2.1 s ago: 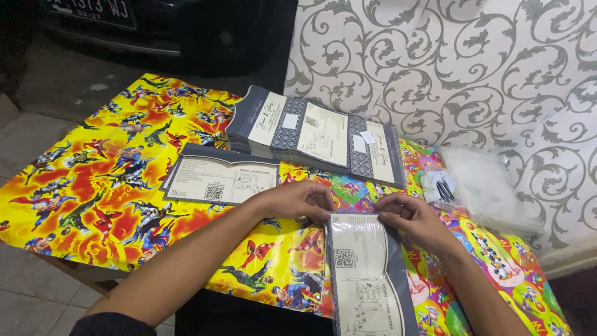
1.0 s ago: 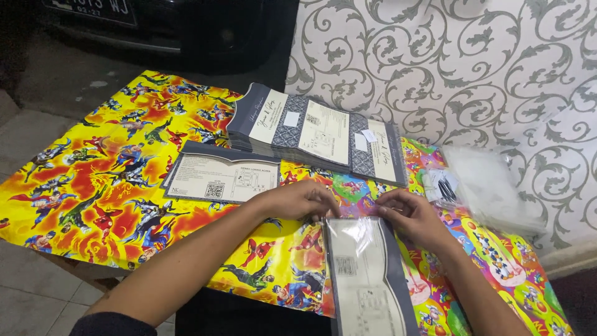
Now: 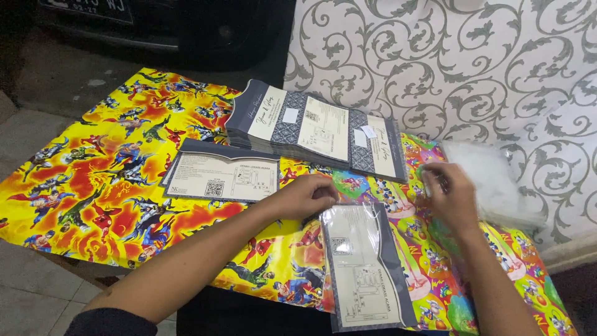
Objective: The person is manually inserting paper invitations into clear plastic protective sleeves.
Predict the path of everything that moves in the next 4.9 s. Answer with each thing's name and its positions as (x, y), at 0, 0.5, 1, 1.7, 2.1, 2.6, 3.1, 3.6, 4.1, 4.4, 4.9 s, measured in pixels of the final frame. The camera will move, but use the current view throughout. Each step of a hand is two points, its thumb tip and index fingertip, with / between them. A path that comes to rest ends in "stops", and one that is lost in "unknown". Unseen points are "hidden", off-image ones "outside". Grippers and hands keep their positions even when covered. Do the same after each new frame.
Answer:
navy and cream invitation in clear sleeve: (366, 265) (366, 260) (369, 267) (372, 283) (374, 284) (374, 285) (373, 284) (372, 285) (369, 284) (369, 282) (365, 275)
small white label paper: hidden (448, 177) (443, 167) (365, 208) (365, 218) (368, 227) (360, 223) (358, 227) (362, 231) (372, 215) (443, 181)
left hand: (331, 203)/(334, 201) (332, 187)/(336, 185) (331, 198)/(338, 198) (341, 220)/(348, 212) (342, 220)/(352, 207) (342, 223)/(353, 210) (336, 225)/(348, 215) (335, 226)/(346, 215) (333, 224)/(343, 206) (332, 221)/(342, 215) (329, 206)/(339, 202)
right hand: (425, 176)/(424, 170) (454, 187)/(454, 177) (458, 174)/(452, 158) (375, 205)/(361, 198) (375, 212)/(361, 206) (378, 218)/(356, 212) (373, 220)/(351, 219) (371, 222)/(349, 212) (371, 225)/(351, 223) (382, 205)/(365, 197) (461, 178)/(458, 171)

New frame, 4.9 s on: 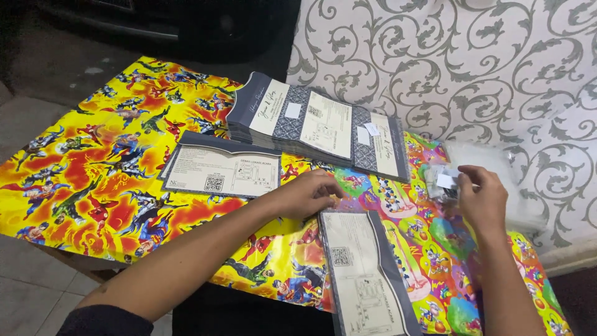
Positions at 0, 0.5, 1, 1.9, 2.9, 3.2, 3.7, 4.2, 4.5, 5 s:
navy and cream invitation in clear sleeve: (366, 273) (364, 268) (368, 264) (370, 265) (356, 269) (352, 263) (388, 137) (377, 143) stops
left hand: (331, 203)/(341, 199) (331, 205)/(338, 192) (332, 206)/(343, 202) (339, 221)/(339, 216) (333, 218)/(333, 206) (333, 215)/(336, 206) (316, 142)/(318, 148) (273, 156)/(259, 144) (268, 160)/(252, 140) (266, 163)/(251, 140)
right hand: (464, 179)/(461, 171) (366, 211)/(361, 197) (379, 208)/(371, 203) (364, 217)/(348, 214) (377, 221)/(377, 211) (403, 208)/(384, 199) (411, 175)/(424, 170) (394, 183)/(403, 179) (397, 184)/(399, 178) (401, 178)/(407, 172)

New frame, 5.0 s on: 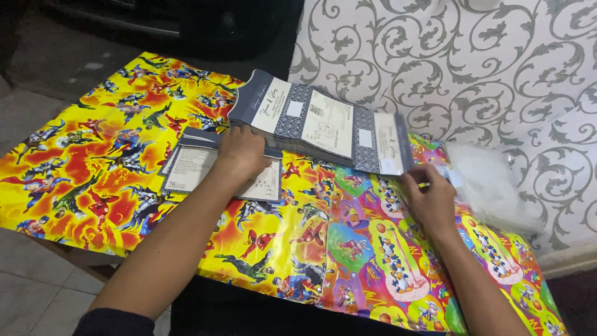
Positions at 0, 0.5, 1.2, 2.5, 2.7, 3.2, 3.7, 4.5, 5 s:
navy and cream invitation card: (223, 168) (224, 168) (226, 171) (226, 171) (224, 172) (280, 194) (356, 177) (368, 216) (372, 236)
left hand: (269, 161)/(254, 138) (269, 161)/(258, 144) (270, 161)/(263, 141) (269, 152)/(261, 146) (266, 158)/(258, 149) (314, 168)/(308, 156) (321, 157)/(317, 143) (328, 210)/(324, 187) (337, 195)/(319, 202)
right hand: (405, 178)/(410, 172) (388, 184)/(392, 169) (386, 185)/(384, 169) (382, 190)/(381, 171) (382, 189)/(381, 170) (385, 188)/(385, 171) (416, 182)/(402, 177) (500, 176)/(504, 169) (494, 171)/(498, 167)

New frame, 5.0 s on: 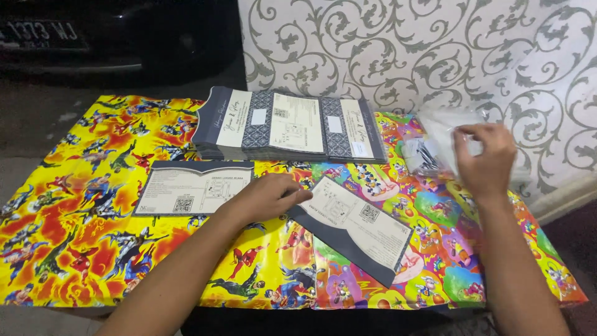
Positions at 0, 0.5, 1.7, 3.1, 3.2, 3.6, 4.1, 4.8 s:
clear plastic sleeve: (451, 140) (340, 207) (328, 201) (332, 204) (333, 205) (332, 206) (327, 198) (312, 176)
left hand: (309, 194)/(294, 204) (303, 192)/(292, 173) (265, 168)/(264, 168) (271, 188)/(288, 173) (271, 188)/(287, 171) (269, 187)/(289, 178) (267, 182)/(277, 159) (243, 141)/(260, 132)
right hand: (458, 135)/(461, 131) (346, 219)/(342, 216) (354, 221)/(351, 219) (359, 218)/(341, 193) (360, 218)/(343, 193) (362, 220)/(346, 195) (363, 218)/(348, 193) (363, 233)/(364, 198)

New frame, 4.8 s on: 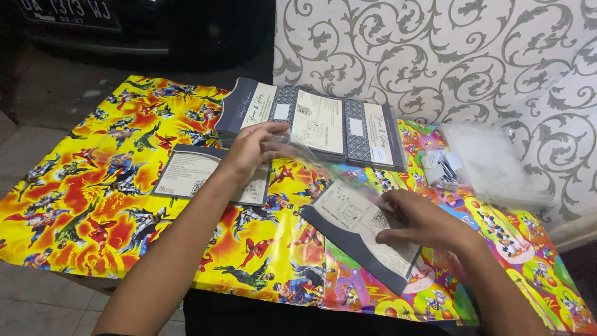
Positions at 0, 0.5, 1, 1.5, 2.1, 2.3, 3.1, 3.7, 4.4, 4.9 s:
navy and cream invitation card: (362, 234) (396, 194) (458, 124) (377, 179) (367, 248) (390, 212) (405, 170) (409, 155) (413, 155) (396, 164)
clear plastic sleeve: (334, 175) (331, 170) (344, 257) (355, 278) (338, 280) (354, 273) (362, 274) (362, 267) (345, 261) (354, 272)
left hand: (270, 133)/(286, 126) (280, 161)/(289, 138) (302, 201)/(321, 189) (326, 231)/(345, 209) (333, 213)/(338, 197) (333, 216)/(342, 209) (347, 225)/(340, 230) (343, 208)/(345, 189) (334, 176)/(337, 172) (337, 203)/(340, 185)
right hand: (380, 237)/(383, 202) (421, 191)/(425, 194) (455, 168)/(462, 150) (397, 201)/(386, 205) (398, 253)/(380, 249) (411, 210)/(392, 200) (388, 199)/(385, 198) (399, 190)/(393, 200) (400, 192)/(408, 209) (399, 201)/(398, 196)

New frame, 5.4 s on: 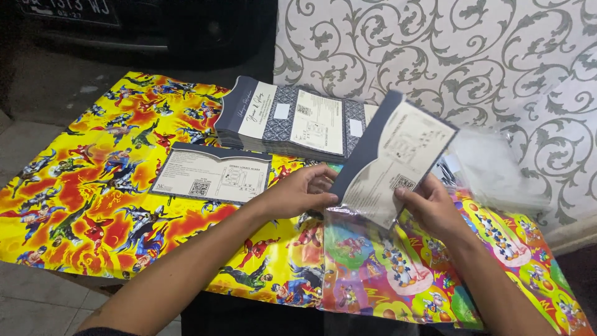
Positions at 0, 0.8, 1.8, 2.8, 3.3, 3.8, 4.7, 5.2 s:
navy and cream invitation card: (393, 161) (394, 161) (384, 169) (359, 199) (355, 204) (351, 201) (352, 200) (359, 209)
clear plastic sleeve: (362, 273) (360, 274) (360, 276) (348, 271) (346, 271) (349, 266) (358, 262) (365, 262)
left hand: (337, 200)/(340, 182) (334, 199)/(340, 185) (334, 200)/(338, 192) (341, 197)/(331, 146) (340, 194)/(340, 178) (332, 196)/(321, 149) (336, 192)/(315, 147) (345, 194)/(338, 180)
right hand: (399, 194)/(397, 179) (400, 194)/(396, 175) (400, 190)/(392, 178) (390, 207)/(396, 157) (386, 201)/(394, 160) (389, 199)/(379, 184) stops

